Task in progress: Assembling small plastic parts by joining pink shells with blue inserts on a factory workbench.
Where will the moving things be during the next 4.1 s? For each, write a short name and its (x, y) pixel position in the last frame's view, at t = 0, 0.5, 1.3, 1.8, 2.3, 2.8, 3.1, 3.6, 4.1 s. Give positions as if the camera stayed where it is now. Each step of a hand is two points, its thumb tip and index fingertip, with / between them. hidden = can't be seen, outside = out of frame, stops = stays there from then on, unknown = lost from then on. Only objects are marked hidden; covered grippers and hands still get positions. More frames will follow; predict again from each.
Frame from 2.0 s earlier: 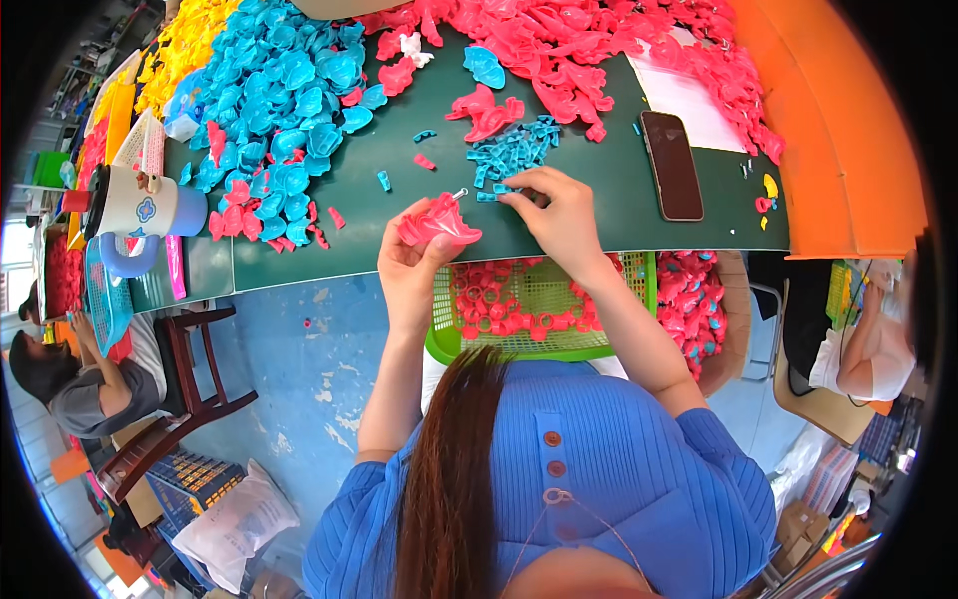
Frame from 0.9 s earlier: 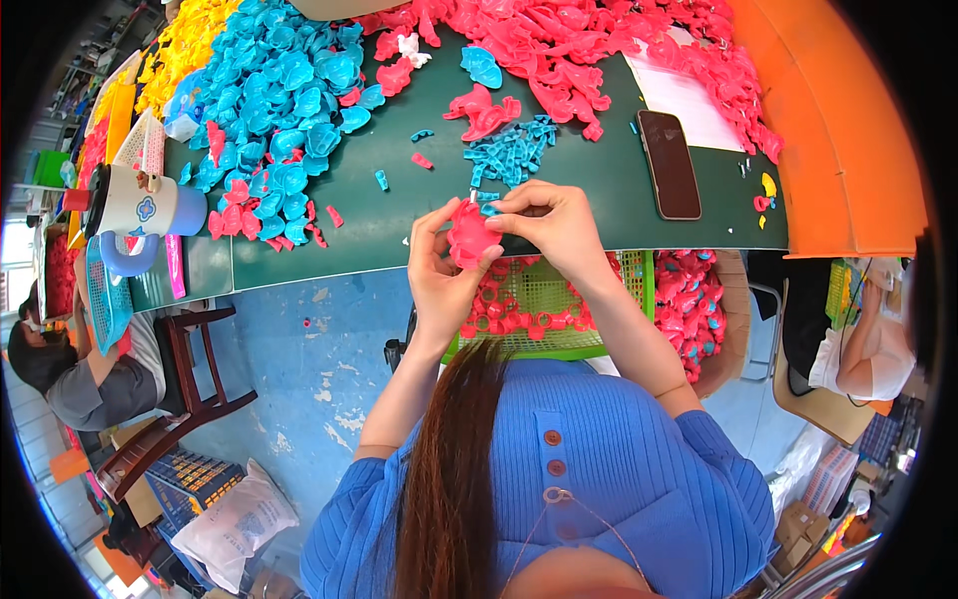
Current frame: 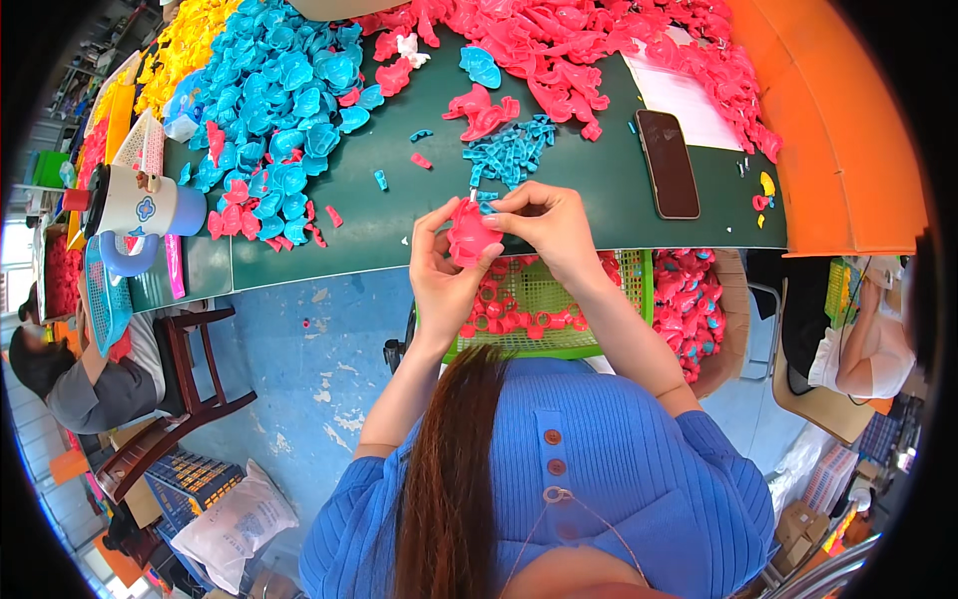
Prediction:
pink shell half with white pin: (473, 234) (473, 234) (475, 234) (475, 234) (446, 235) (347, 238) (335, 244) (351, 226) (428, 202)
small blue toothed insert: (486, 208) (486, 209) (489, 211) (485, 216) (462, 220) (363, 223) (352, 229) (379, 220) (455, 214)
blue curved insert: (353, 117) (353, 117) (353, 117) (353, 117) (353, 117) (353, 117) (356, 116) (387, 117) (420, 171)
left hand: (498, 248)/(454, 202) (500, 249)/(455, 204) (499, 249)/(457, 204) (498, 248)/(458, 205) (474, 245)/(434, 207) (357, 242)/(331, 214) (346, 251)/(320, 219) (352, 233)/(343, 204) (411, 206)/(424, 185)
right hand: (492, 220)/(495, 212) (494, 221)/(497, 213) (495, 226)/(502, 220) (498, 223)/(494, 215) (481, 243)/(471, 223) (363, 131)/(370, 124) (372, 113)/(368, 105) (393, 107)/(392, 94) (440, 163)/(432, 149)

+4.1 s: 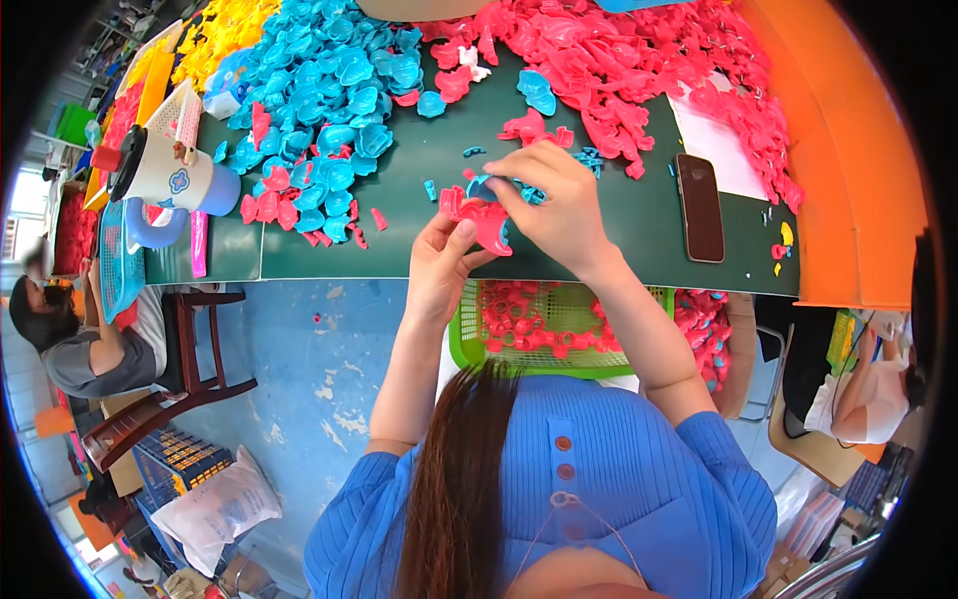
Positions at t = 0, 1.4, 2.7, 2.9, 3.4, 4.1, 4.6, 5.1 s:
pink shell half with white pin: (479, 219) (489, 230) (498, 229) (497, 229) (491, 249) (512, 244) (502, 223) (515, 227)
small blue toothed insert: (504, 234) hidden (519, 245) (513, 246) (504, 262) (518, 257) (509, 240) (515, 242)
blue curved insert: (482, 189) (480, 202) (500, 202) (503, 203) (505, 234) (531, 241) (523, 220) (540, 227)
pink shell half: hidden hidden hidden hidden (608, 139) (608, 139) (606, 129) (624, 221)
left hand: (464, 221)/(476, 201) (475, 226)/(491, 216) (489, 228)/(484, 199) (491, 237)/(464, 193) (519, 267)/(479, 203) (525, 267)/(501, 205) (515, 250)/(484, 188) (506, 241)/(505, 194)
right hand: (501, 183)/(496, 169) (497, 203)/(492, 190) (515, 209)/(512, 196) (516, 212)/(516, 201) (519, 231)/(519, 229) (544, 239)/(543, 236) (610, 141)/(618, 130) (643, 203)/(646, 203)

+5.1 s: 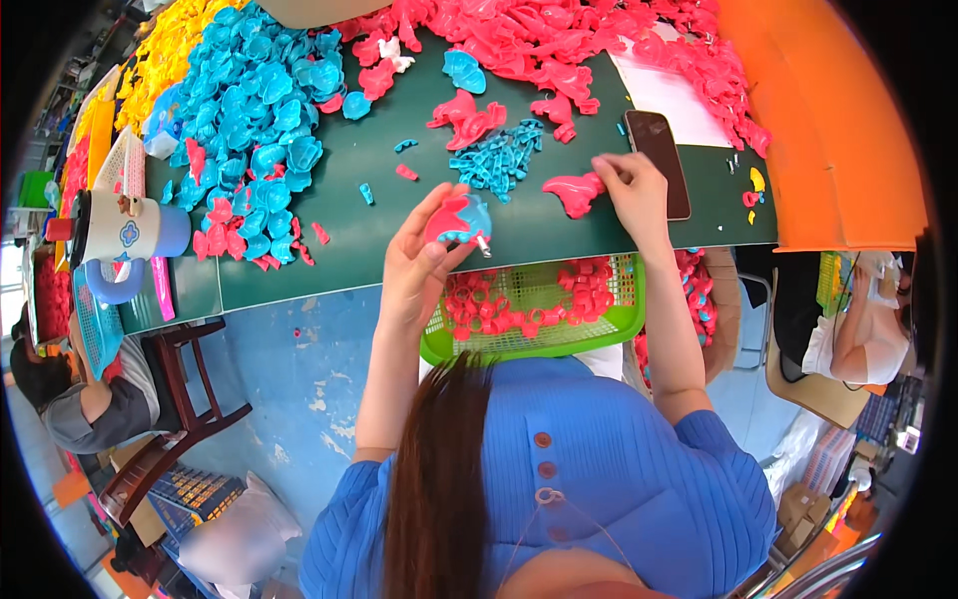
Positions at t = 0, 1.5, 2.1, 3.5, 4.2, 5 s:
pink shell half with white pin: (451, 222) (463, 251) (466, 240) (467, 244) (498, 250) (474, 268)
blue curved insert: (476, 217) hidden hidden hidden (496, 238) (462, 251)
pink shell half: (575, 192) (474, 236) (476, 223) (479, 229) (500, 220) (483, 241)
left hand: (439, 240)/(439, 187) (429, 235)/(475, 221) (389, 216)/(470, 210) (489, 266)/(478, 226) (481, 236)/(479, 216) (472, 282)/(457, 226)
right hand: (593, 169)/(598, 169) (491, 260)/(477, 215) (486, 241)/(482, 204) (489, 249)/(479, 212) (500, 278)/(499, 189) (516, 289)/(516, 263)

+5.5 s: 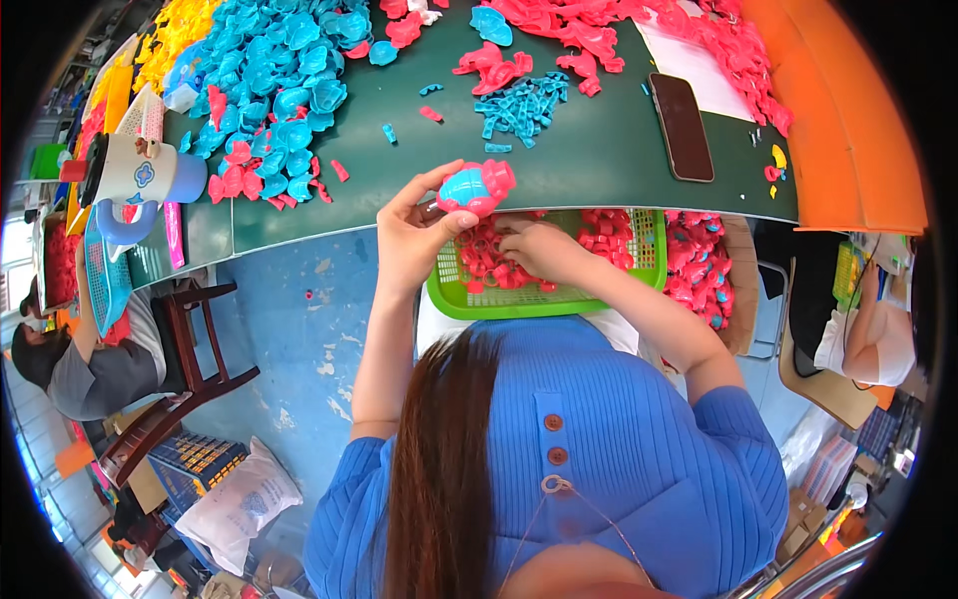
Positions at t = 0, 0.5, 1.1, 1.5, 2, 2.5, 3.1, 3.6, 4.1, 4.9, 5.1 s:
pink shell half with white pin: (477, 201) (537, 210) (558, 224) (601, 226) hidden hidden hidden hidden hidden hidden hidden
blue curved insert: (464, 187) (530, 195) (554, 207) (595, 210) hidden hidden hidden hidden hidden hidden hidden
pink shell half: (482, 172) (545, 180) (566, 191) (607, 197) hidden hidden hidden hidden hidden hidden hidden
pink ring cap: hidden (578, 195) (592, 208) (628, 211) hidden hidden hidden hidden hidden hidden hidden
pink shell half with white pin: hidden hidden hidden hidden hidden hidden (740, 82) (602, 112) (494, 162) (483, 166) (495, 167)
small blue toothed insert: hidden hidden hidden hidden hidden hidden hidden hidden hidden (563, 92) (541, 124)
left hand: (478, 215)/(459, 164) (536, 230)/(531, 168) (557, 244)/(554, 180) (602, 246)/(595, 191) (594, 306)/(602, 268) (555, 325)/(565, 313) (531, 299)/(548, 284) (573, 163)/(568, 132) (482, 166)/(494, 136) (473, 174)/(476, 139) (469, 167)/(490, 143)
right hand: (513, 257)/(504, 249) (583, 214)/(575, 180) (597, 226)/(593, 190) (621, 224)/(621, 190) (713, 259)/(699, 264) (763, 182)/(757, 174) (741, 79)/(741, 76) (612, 157)/(619, 134) (573, 133)/(570, 110) (567, 105)/(571, 95) (551, 133)/(545, 119)

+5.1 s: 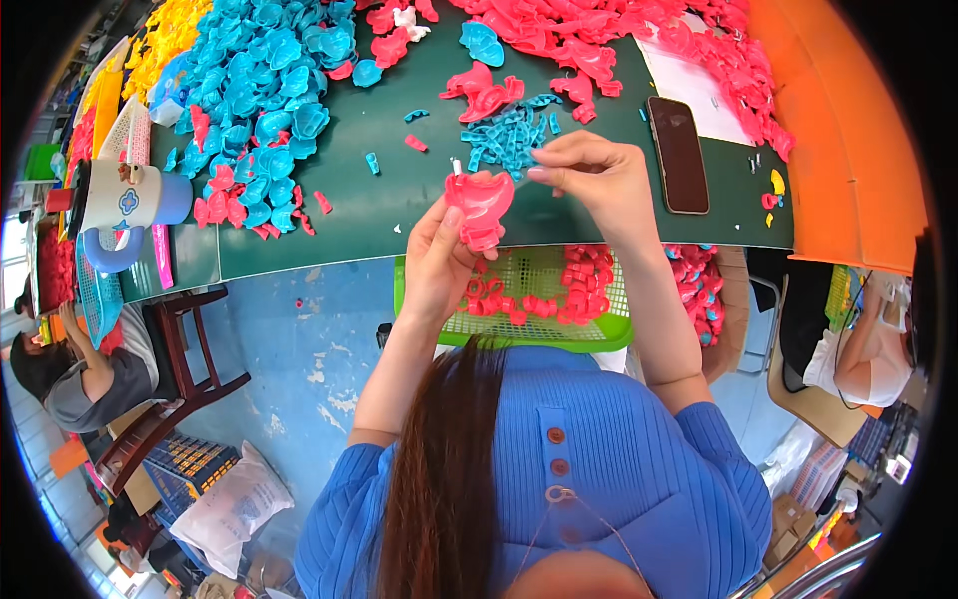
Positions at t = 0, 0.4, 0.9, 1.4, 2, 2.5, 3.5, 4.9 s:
pink shell half with white pin: (481, 207) (485, 211) (478, 207) (456, 185) (329, 220) (356, 203) (475, 200) (480, 208)
small blue toothed insert: (530, 162) (491, 180) (485, 178) (476, 165) (349, 203) (383, 188) (501, 222) (506, 223)
blue curved insert: (367, 72) (367, 72) (367, 72) (367, 72) (367, 73) (367, 77) (475, 164) (479, 183)
left hand: (453, 209)/(477, 179) (453, 210)/(483, 188) (442, 206)/(477, 189) (412, 193)/(440, 152) (316, 232)/(313, 196) (346, 210)/(353, 175) (449, 195)/(466, 182) (457, 192)/(473, 197)
right hand: (541, 171)/(535, 156) (514, 188)/(503, 170) (526, 199)/(497, 182) (493, 209)/(487, 170) (380, 87)/(380, 79) (373, 74)/(373, 62) (497, 158)/(492, 146) (495, 179)/(486, 158)

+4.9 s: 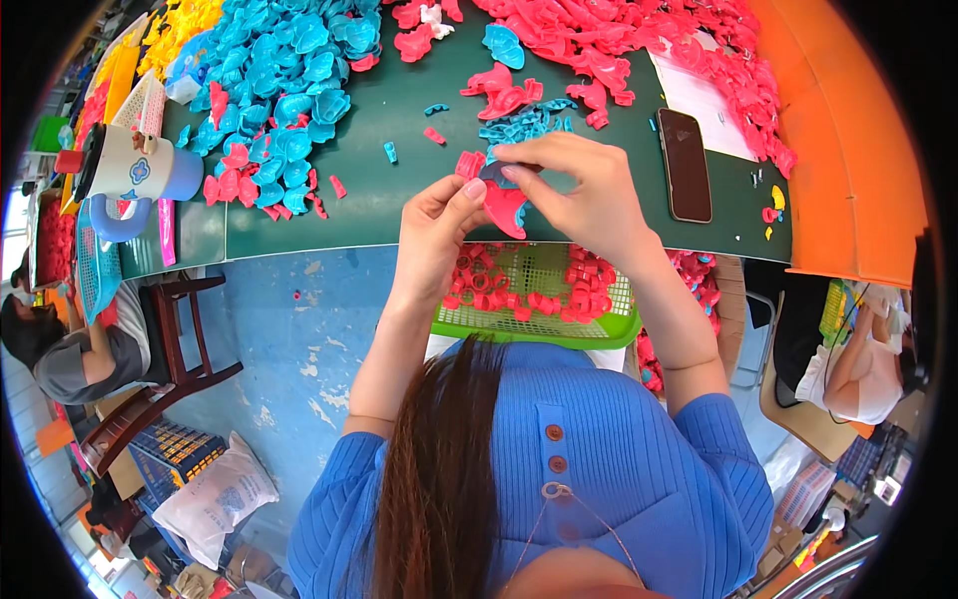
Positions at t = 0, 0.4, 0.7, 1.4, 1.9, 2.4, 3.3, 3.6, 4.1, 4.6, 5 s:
pink shell half with white pin: (497, 199) (506, 199) (501, 203) (438, 193) (379, 192) (462, 180) (524, 214) stops
small blue toothed insert: (521, 216) (536, 213) (525, 219) (449, 207) (377, 206) (445, 187) (517, 196) stops
blue curved insert: (500, 174) (507, 174) (501, 177) (451, 170) (400, 181) (493, 190) hidden hidden hidden hidden hidden
pink shell half: (413, 43) (413, 43) (413, 43) (413, 43) (419, 43) (610, 189) (548, 196) (543, 197) stops
left hand: (476, 182)/(491, 189) (490, 189)/(501, 193) (481, 190)/(493, 188) (468, 211)/(421, 154) (382, 208)/(364, 166) (438, 188)/(460, 157) (511, 199)/(531, 187) (505, 198)/(528, 190) (505, 195)/(527, 186) stops
right hand: (514, 172)/(507, 151) (519, 171)/(511, 153) (518, 179)/(514, 162) (464, 170)/(473, 167) (427, 54)/(422, 41) (644, 172)/(637, 172) (560, 224)/(560, 172) (551, 226)/(550, 175) (547, 224)/(547, 175) stops

